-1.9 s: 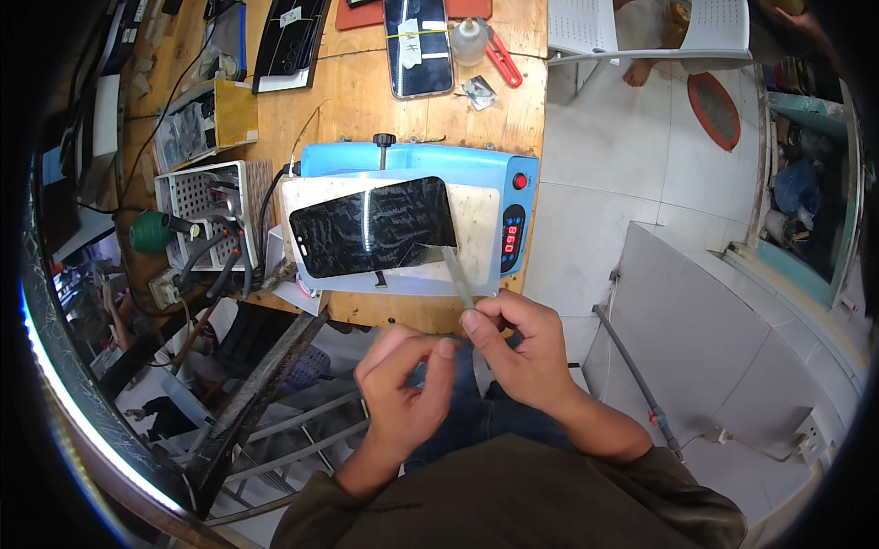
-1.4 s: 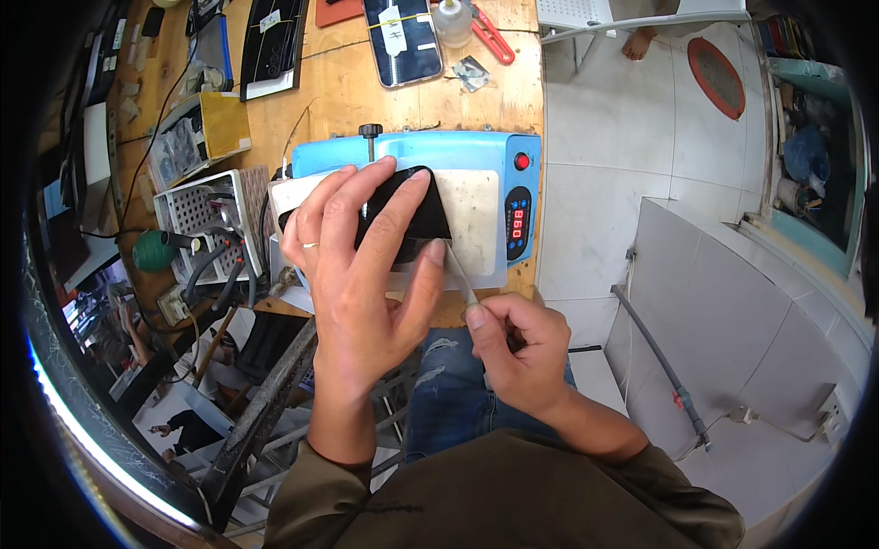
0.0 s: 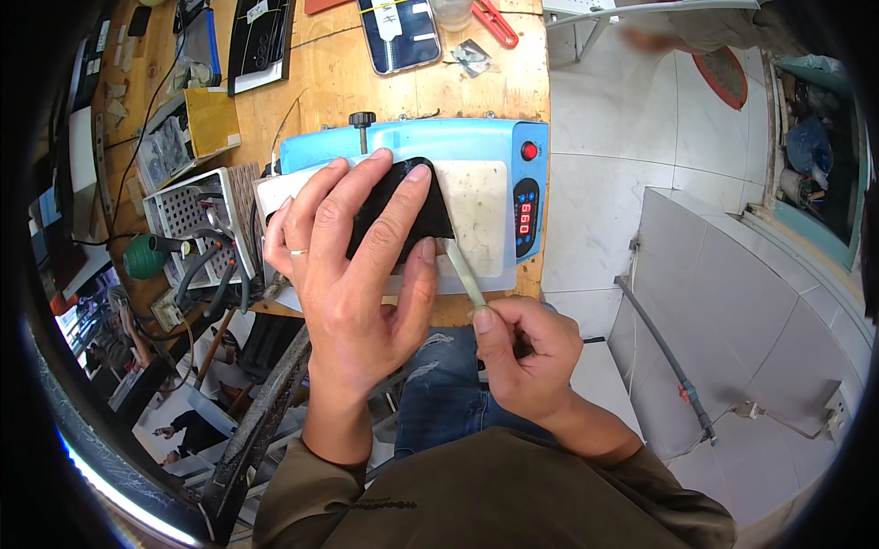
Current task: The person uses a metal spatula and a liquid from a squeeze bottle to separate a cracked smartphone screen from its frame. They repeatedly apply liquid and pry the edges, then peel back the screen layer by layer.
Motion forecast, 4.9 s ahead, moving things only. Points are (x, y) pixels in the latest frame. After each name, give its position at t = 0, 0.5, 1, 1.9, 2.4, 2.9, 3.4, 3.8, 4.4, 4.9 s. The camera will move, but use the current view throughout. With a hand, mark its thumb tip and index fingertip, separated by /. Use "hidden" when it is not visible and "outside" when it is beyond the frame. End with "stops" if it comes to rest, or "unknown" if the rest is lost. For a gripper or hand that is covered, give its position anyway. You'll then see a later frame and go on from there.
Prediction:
thin metal spatula: (466, 274) (467, 267) (467, 265) (473, 266) (472, 266) (473, 270) (500, 76) (464, 76) stops
right hand: (472, 312)/(476, 318) (473, 305)/(478, 309) (471, 303)/(478, 306) (478, 303)/(483, 307) (480, 305)/(487, 308) (486, 311)/(491, 307) (543, 90)/(540, 86) (483, 46)/(492, 41) (519, 279)/(477, 245) (512, 269)/(460, 239)

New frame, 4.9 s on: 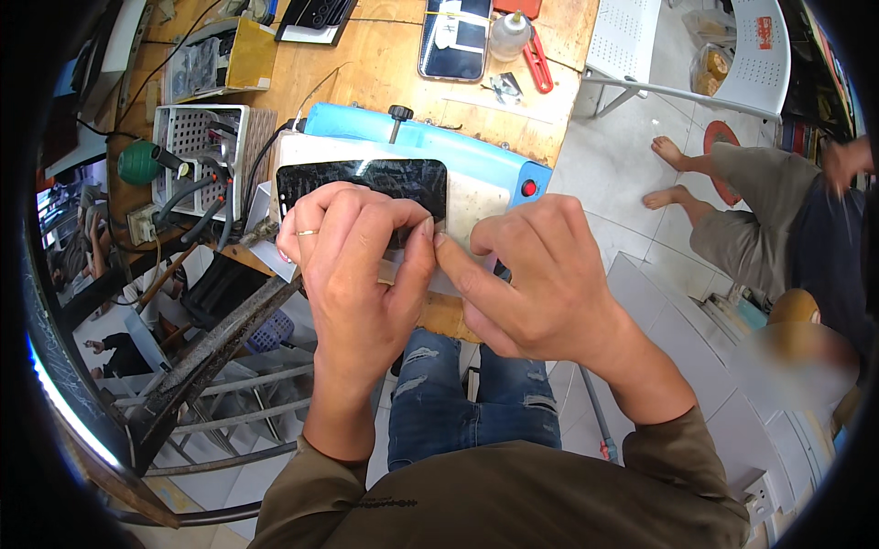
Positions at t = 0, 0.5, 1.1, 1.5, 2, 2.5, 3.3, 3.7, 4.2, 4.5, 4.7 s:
clear squeeze bottle with needle tip: (510, 36) (510, 36) (510, 36) (510, 36) (534, 56) (532, 346) (596, 199) (570, 9) outside hidden hidden
left hand: (422, 229)/(419, 224) (420, 229)/(415, 223) (417, 225)/(411, 217) (416, 235)/(416, 225) (425, 243)/(424, 230) (427, 244)/(426, 228) (429, 265)/(427, 244) (430, 276)/(428, 257) (419, 251)/(420, 237) (418, 237)/(417, 223) (419, 237)/(419, 218)
right hand: (483, 291)/(448, 250) (473, 299)/(459, 249) (474, 303)/(457, 253) (508, 247)/(505, 193) (512, 73)/(533, 38) (509, 357)/(558, 341) (570, 249)/(584, 221) (557, 37)/(573, 7) (538, 265)/(522, 223) (478, 299)/(453, 248) (479, 300)/(447, 247)

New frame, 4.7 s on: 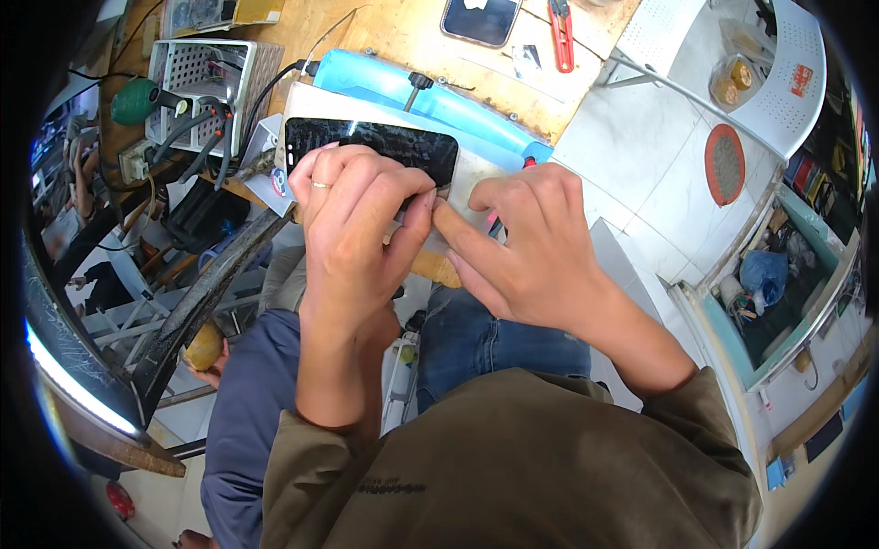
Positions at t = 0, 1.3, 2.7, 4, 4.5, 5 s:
left hand: (419, 194)/(424, 180) (415, 215)/(410, 187) (410, 198)/(412, 184) (414, 196)/(417, 185) (411, 199)/(417, 189) (410, 202)/(415, 192)
right hand: (466, 258)/(445, 209) (479, 243)/(460, 207) (480, 240)/(463, 204) (483, 331)/(493, 297) (489, 327)/(485, 287) outside

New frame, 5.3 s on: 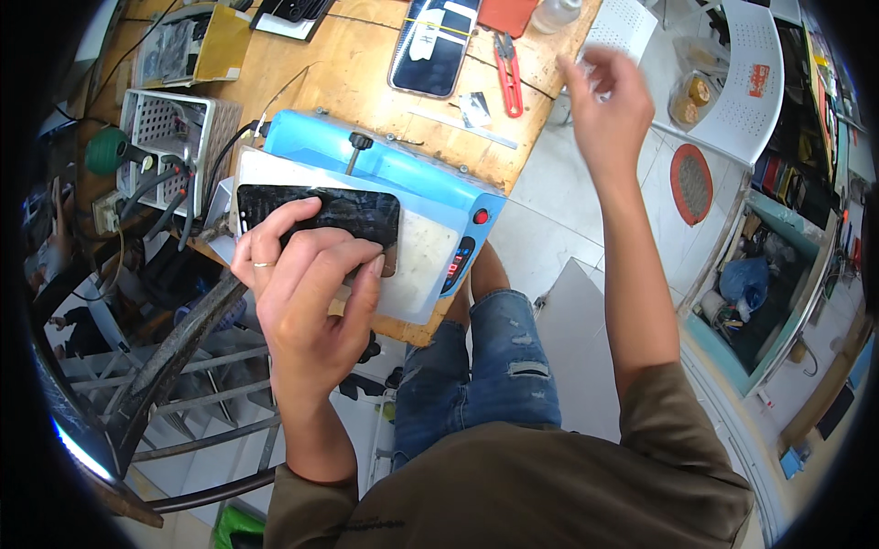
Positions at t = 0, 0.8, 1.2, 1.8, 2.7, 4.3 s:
thin metal spatula: (464, 126) (602, 195) (450, 296) (432, 287) (435, 282) (440, 272)
left hand: (366, 264)/(369, 255) (374, 275)/(378, 268) (374, 275)/(377, 268) (375, 278)/(379, 271) stops
right hand: (548, 66)/(576, 46) (592, 241)/(568, 239) (498, 312)/(482, 313) (468, 314)/(464, 306) (471, 307)/(467, 301) (476, 296)/(473, 290)

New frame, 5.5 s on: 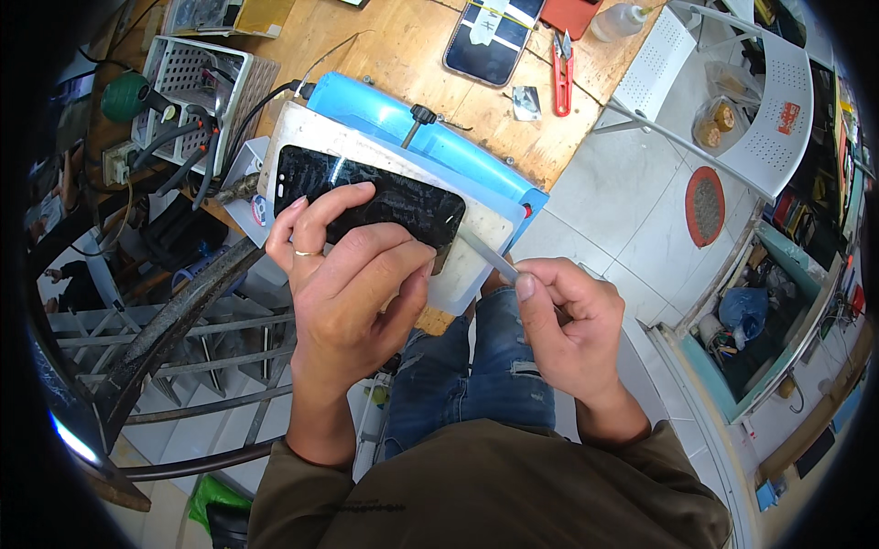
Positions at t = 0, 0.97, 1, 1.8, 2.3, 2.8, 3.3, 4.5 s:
thin metal spatula: (490, 255) (492, 256) (492, 256) (496, 242) (509, 215) (553, 65) (527, 88) (527, 88)
right hand: (515, 281)/(510, 275) (520, 280)/(515, 270) (520, 278)/(516, 267) (523, 271)/(518, 261) (545, 253)/(539, 245) (559, 93)/(553, 92) (539, 270)/(535, 236) (513, 265)/(455, 245)

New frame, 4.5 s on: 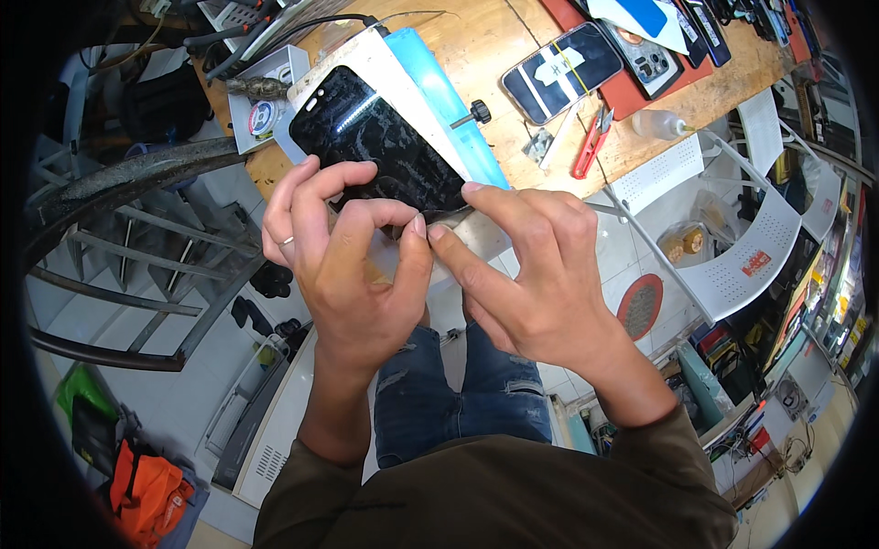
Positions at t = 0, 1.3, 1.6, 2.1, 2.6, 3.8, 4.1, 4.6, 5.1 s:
left hand: (402, 226)/(400, 222) (416, 222)/(409, 213) (419, 221)/(413, 212) (421, 221)/(413, 219) (421, 226)/(413, 227) (416, 217)/(412, 213) (411, 221)/(409, 213) (406, 221)/(407, 213) (415, 220)/(414, 210)
right hand: (481, 280)/(442, 238) (488, 273)/(466, 226) (491, 273)/(453, 228) (490, 275)/(450, 230) (536, 260)/(522, 216) (549, 329)/(537, 283) (529, 306)/(525, 279) (557, 312)/(556, 257) outside

